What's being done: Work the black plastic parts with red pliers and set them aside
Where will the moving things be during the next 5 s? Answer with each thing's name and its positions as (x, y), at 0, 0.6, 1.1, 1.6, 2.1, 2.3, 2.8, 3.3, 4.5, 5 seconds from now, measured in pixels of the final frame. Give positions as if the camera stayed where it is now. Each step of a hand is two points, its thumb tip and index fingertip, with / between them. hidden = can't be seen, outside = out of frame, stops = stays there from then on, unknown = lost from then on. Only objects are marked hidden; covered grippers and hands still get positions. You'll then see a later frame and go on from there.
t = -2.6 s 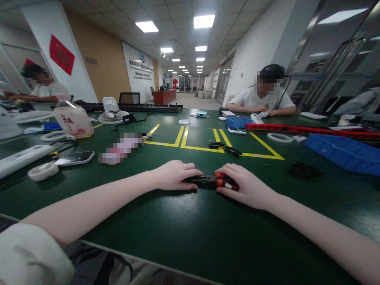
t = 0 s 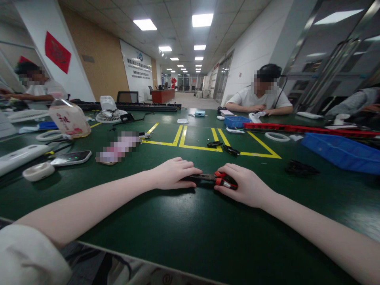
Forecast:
left hand: (195, 186)/(201, 173) (192, 182)/(199, 175) (189, 179)/(200, 175) (191, 179)/(201, 176) stops

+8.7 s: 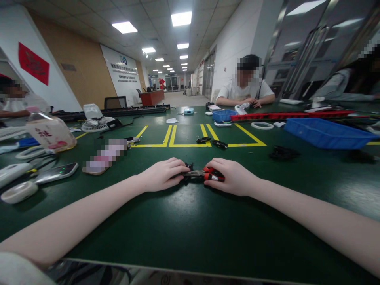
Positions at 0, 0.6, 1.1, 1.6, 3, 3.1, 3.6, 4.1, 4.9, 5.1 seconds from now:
left hand: (182, 177)/(190, 172) (182, 177)/(190, 172) (183, 178)/(191, 172) (185, 182)/(191, 171) (181, 182)/(195, 166) (181, 181)/(194, 165) (181, 182)/(189, 171) (182, 182)/(190, 173) (182, 180)/(190, 168) (182, 180)/(189, 169)
right hand: (206, 183)/(207, 172) (206, 182)/(206, 171) (206, 181)/(205, 169) (206, 182)/(205, 170) (206, 180)/(204, 165) stops

